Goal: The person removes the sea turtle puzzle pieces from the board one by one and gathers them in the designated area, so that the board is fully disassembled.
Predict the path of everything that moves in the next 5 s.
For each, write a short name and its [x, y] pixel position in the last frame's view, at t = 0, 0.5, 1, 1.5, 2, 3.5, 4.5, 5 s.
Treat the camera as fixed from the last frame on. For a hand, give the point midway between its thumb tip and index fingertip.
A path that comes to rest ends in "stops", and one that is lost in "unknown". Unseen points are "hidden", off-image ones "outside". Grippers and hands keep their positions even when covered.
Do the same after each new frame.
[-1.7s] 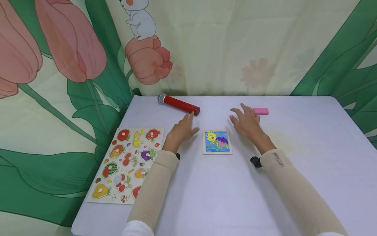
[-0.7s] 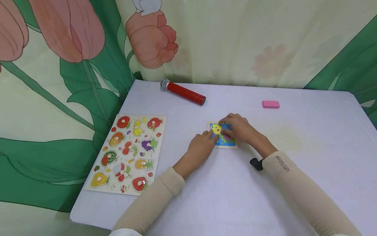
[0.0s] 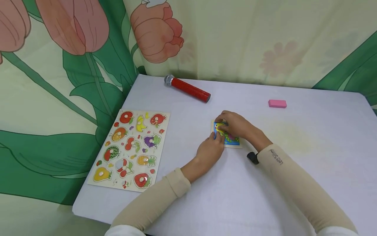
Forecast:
blue and yellow puzzle corner piece with turtle face: [217, 125] [218, 125] [218, 125] [218, 125] [218, 124] [248, 119] hidden hidden
right hand: [220, 126] [218, 127] [219, 127] [219, 126] [220, 125] [251, 116] [237, 121] [226, 128]

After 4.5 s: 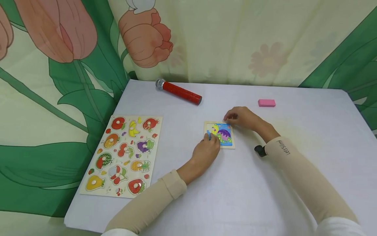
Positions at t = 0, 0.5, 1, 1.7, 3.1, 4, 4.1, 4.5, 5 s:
blue and yellow puzzle edge piece: [219, 127] [219, 128] [218, 127] [217, 126] [251, 120] stops
left hand: [216, 141] [217, 141] [217, 140] [217, 140] [216, 142] [223, 147] stops
right hand: [229, 122] [218, 129] [218, 129] [219, 124] [256, 117] [232, 125] [228, 128] [228, 131] [227, 127]

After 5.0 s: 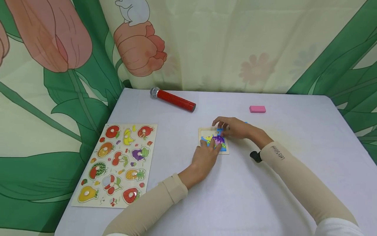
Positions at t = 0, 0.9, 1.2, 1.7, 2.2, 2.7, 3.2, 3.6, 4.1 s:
blue puzzle corner piece with purple tab: [220, 132] [255, 124] stops
right hand: [221, 132] [257, 122] [259, 123] [258, 122] [257, 122] [215, 133] [211, 137] [210, 140] [210, 141]

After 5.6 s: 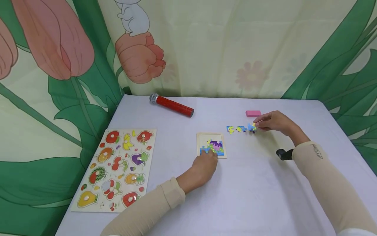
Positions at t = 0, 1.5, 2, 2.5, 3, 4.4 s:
blue puzzle edge piece with yellow turtle chin: [252, 127] [263, 128] stops
purple, green and yellow puzzle piece: [212, 145] [212, 145] [212, 145] [211, 144] [212, 144] [227, 136]
right hand: [257, 125] [268, 126] [241, 129] [215, 141] [214, 144] [230, 134]

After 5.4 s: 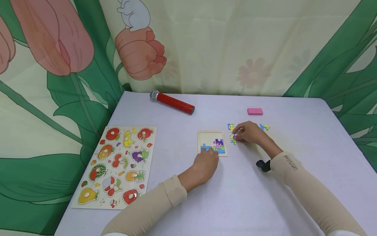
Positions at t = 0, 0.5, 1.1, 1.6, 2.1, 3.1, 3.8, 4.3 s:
purple and blue turtle shell puzzle piece: [220, 142] [220, 142] [219, 141] [219, 140] [243, 137] [245, 138] stops
right hand: [236, 137] [229, 138] [222, 143] [224, 140] [246, 135] [249, 137] [219, 144] [219, 144]

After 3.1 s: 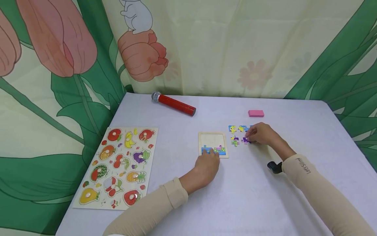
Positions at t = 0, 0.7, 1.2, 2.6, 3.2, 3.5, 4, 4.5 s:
blue water puzzle corner piece: [205, 150] [205, 150] [205, 150] [206, 150] [211, 146] [240, 138] [258, 141] [258, 141]
right hand: [250, 139] [220, 145] [220, 146] [208, 150] [216, 143] [243, 135] [261, 139] unknown

